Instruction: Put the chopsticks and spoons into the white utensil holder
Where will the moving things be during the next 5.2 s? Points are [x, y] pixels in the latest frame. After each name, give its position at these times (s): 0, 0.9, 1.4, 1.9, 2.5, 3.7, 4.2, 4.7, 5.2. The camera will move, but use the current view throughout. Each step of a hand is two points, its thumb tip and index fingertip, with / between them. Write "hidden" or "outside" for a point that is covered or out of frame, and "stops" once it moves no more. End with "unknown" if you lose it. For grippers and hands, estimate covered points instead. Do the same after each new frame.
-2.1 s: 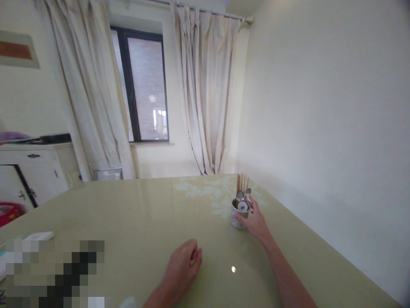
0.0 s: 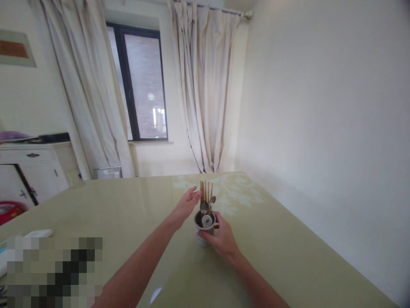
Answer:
white ceramic spoon: [207, 222] [204, 221] [203, 224] [203, 224] hidden [207, 221] [181, 193] [175, 203] [169, 204]
round metal spoon: [204, 209] [199, 209] [198, 208] [198, 211] [199, 211] [231, 189] [199, 193] [183, 203] [175, 207]
oval metal spoon: [212, 203] [206, 204] [208, 203] [210, 209] [210, 208] [236, 185] [201, 186] [182, 196] [174, 200]
left hand: [204, 191]/[202, 190] [186, 151]/[188, 160] [176, 195]/[167, 200] [175, 222]/[177, 221] [208, 230]/[202, 212] [210, 214]/[211, 215] [187, 180]/[187, 185] [180, 193]/[183, 195] [176, 192]/[174, 206]
right hand: [199, 232]/[205, 215] [196, 236]/[202, 217] [196, 214]/[196, 204] [197, 215]/[196, 215] [200, 214]/[197, 214] [232, 168]/[231, 174] [197, 168]/[197, 176] [179, 185]/[175, 190] [171, 189]/[172, 199]

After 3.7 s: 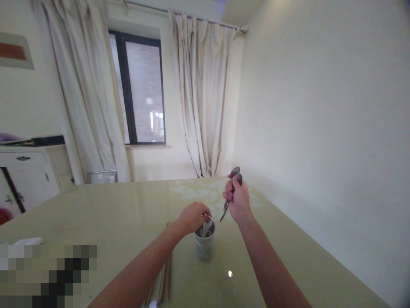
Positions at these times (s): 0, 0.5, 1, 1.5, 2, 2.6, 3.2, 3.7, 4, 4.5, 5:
white ceramic spoon: [206, 226] [181, 197] [174, 207] [167, 208] [151, 230] [150, 236] [143, 236] [140, 235] [142, 235] [137, 237] [137, 237]
round metal spoon: [230, 192] [198, 197] [181, 208] [173, 212] [209, 200] [213, 210] [153, 247] [149, 255] [151, 258] [159, 232] [153, 232]
oval metal spoon: [234, 188] [200, 191] [178, 201] [168, 205] [155, 225] [153, 228] [141, 231] [142, 234] [140, 230] [138, 234] [138, 234]
left hand: [209, 218]/[210, 219] [187, 184]/[186, 188] [179, 197]/[182, 199] [174, 196]/[173, 210] [157, 229]/[154, 230] [150, 239]/[150, 235] [141, 239]/[140, 232] [136, 239]/[137, 235] [145, 239]/[145, 234] [152, 250]/[156, 236] [152, 249]/[156, 239]
right hand: [231, 172]/[229, 178] [196, 172]/[196, 179] [178, 189]/[173, 194] [170, 193]/[170, 203] [215, 180]/[208, 184] [229, 197]/[221, 201] [149, 229]/[153, 229] [151, 242]/[153, 237] [158, 244]/[156, 240] [163, 241]/[161, 233] [161, 238]/[158, 237]

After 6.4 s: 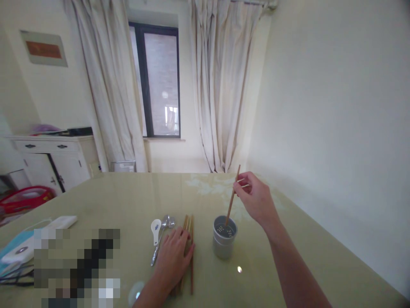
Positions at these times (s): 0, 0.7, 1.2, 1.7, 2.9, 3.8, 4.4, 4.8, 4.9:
wooden chopstick: [233, 197] [221, 209] [225, 212] hidden [222, 212] stops
wooden chopstick: [192, 255] [193, 259] [201, 219] [222, 215] stops
wooden chopstick: hidden hidden hidden hidden [185, 262] [198, 232] [241, 200] [230, 209] [229, 212]
left hand: [189, 243]/[189, 241] [197, 233]/[195, 232] [203, 203]/[200, 209] [223, 207]/[223, 211] [199, 216]/[198, 217] [203, 199]/[199, 207] [188, 213]/[188, 214] [186, 226]/[185, 224] [186, 226]/[185, 225]
right hand: [234, 182]/[235, 180] [224, 194]/[224, 203] [224, 192]/[228, 202] [222, 187]/[223, 198] [224, 192]/[223, 201] [225, 182]/[227, 190] [249, 171]/[248, 175] [233, 186]/[232, 190] [230, 191]/[229, 196]

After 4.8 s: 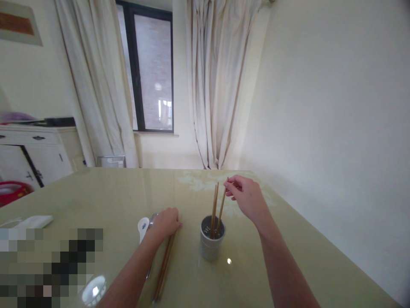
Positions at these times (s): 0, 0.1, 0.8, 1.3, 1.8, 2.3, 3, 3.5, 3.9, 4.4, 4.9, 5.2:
wooden chopstick: [222, 206] [221, 210] [216, 214] hidden hidden hidden hidden hidden hidden hidden hidden hidden
wooden chopstick: [167, 258] [167, 259] [197, 220] [215, 211] [217, 205] [216, 210] hidden hidden hidden hidden hidden hidden
wooden chopstick: hidden hidden [163, 265] [163, 265] [165, 260] [165, 261] [190, 223] [210, 206] [227, 191] [223, 207] [220, 211] [220, 210]
wooden chopstick: hidden hidden [159, 260] [159, 260] [159, 260] [159, 260] [159, 260] [159, 260] [159, 260] [169, 252] hidden hidden
left hand: [177, 224]/[176, 222] [176, 223]/[176, 222] [199, 191]/[196, 198] [203, 192]/[200, 195] [174, 221]/[175, 219] [173, 218]/[176, 218] [195, 189]/[193, 189] [202, 186]/[197, 180] [180, 218]/[181, 214] [176, 222]/[182, 219] [196, 202]/[198, 191] [203, 190]/[199, 179]
right hand: [225, 183]/[224, 187] [223, 188]/[222, 193] [210, 184]/[207, 182] [223, 180]/[223, 183] [218, 182]/[218, 183] [216, 188]/[214, 195] [215, 189]/[216, 191] [203, 196]/[202, 193] [228, 175]/[229, 180] [224, 191]/[224, 198] [221, 195]/[220, 205] [227, 182]/[226, 193]

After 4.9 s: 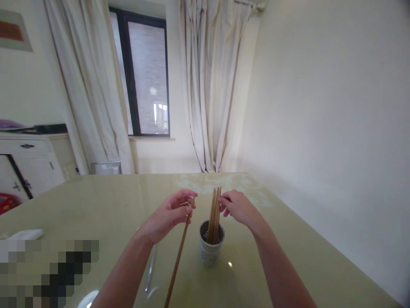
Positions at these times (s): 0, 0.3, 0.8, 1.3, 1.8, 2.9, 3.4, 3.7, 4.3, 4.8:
white ceramic spoon: [141, 236] [141, 236] [141, 236] [141, 236] [141, 236] [141, 236] [141, 236] [141, 236] [146, 231] [149, 221]
round metal spoon: [151, 268] [151, 268] [151, 268] [151, 268] [151, 268] [154, 249] [177, 235] [188, 232] [219, 210] [211, 218]
wooden chopstick: hidden hidden [222, 211] [221, 206] [218, 212] [213, 219] hidden hidden hidden hidden
left hand: [194, 207]/[196, 196] [201, 196]/[197, 185] [204, 198]/[201, 192] [209, 238]/[209, 224] [211, 238]/[209, 225] [156, 238]/[152, 246] [177, 229]/[175, 237] [187, 238]/[185, 245] [143, 236]/[143, 232] [147, 226]/[149, 219]
right hand: [219, 199]/[219, 209] [224, 186]/[224, 197] [221, 187]/[222, 186] [224, 186]/[225, 190] [221, 197]/[219, 202] [214, 205]/[216, 207] [193, 206]/[196, 201] [185, 223]/[184, 220] [222, 191]/[215, 191] [209, 207]/[207, 210]

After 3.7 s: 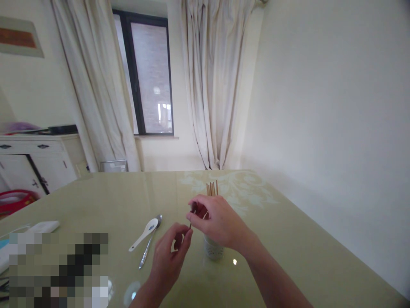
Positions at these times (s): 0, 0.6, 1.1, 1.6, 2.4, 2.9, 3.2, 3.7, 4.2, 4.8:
white utensil holder: [213, 246] [213, 246] [213, 246] [213, 246] [213, 246] [213, 246] [213, 246] [214, 239] stops
white ceramic spoon: [146, 232] [152, 225] [154, 215] [185, 221] [209, 226] stops
round metal spoon: [190, 224] [221, 204] [213, 213] hidden hidden hidden hidden [214, 211] stops
oval metal spoon: [150, 241] [150, 241] [150, 241] [150, 241] [161, 228] [178, 212] [190, 216] [222, 202] [222, 215] [224, 215]
left hand: [190, 231]/[189, 238] [149, 229]/[149, 226] [153, 220]/[155, 214] [181, 229]/[177, 223] [155, 230]/[156, 236] [179, 221]/[178, 218] [188, 230]/[190, 221] [214, 246]/[201, 217] [214, 246]/[209, 225] [205, 247]/[207, 230]
right hand: [188, 216]/[187, 214] [224, 186]/[217, 186] [212, 203]/[210, 205] [186, 221]/[190, 222] [212, 217]/[212, 220] [204, 216]/[202, 211] [197, 205]/[193, 206] [231, 187]/[228, 189] [223, 205]/[224, 206] [212, 247]/[211, 220]

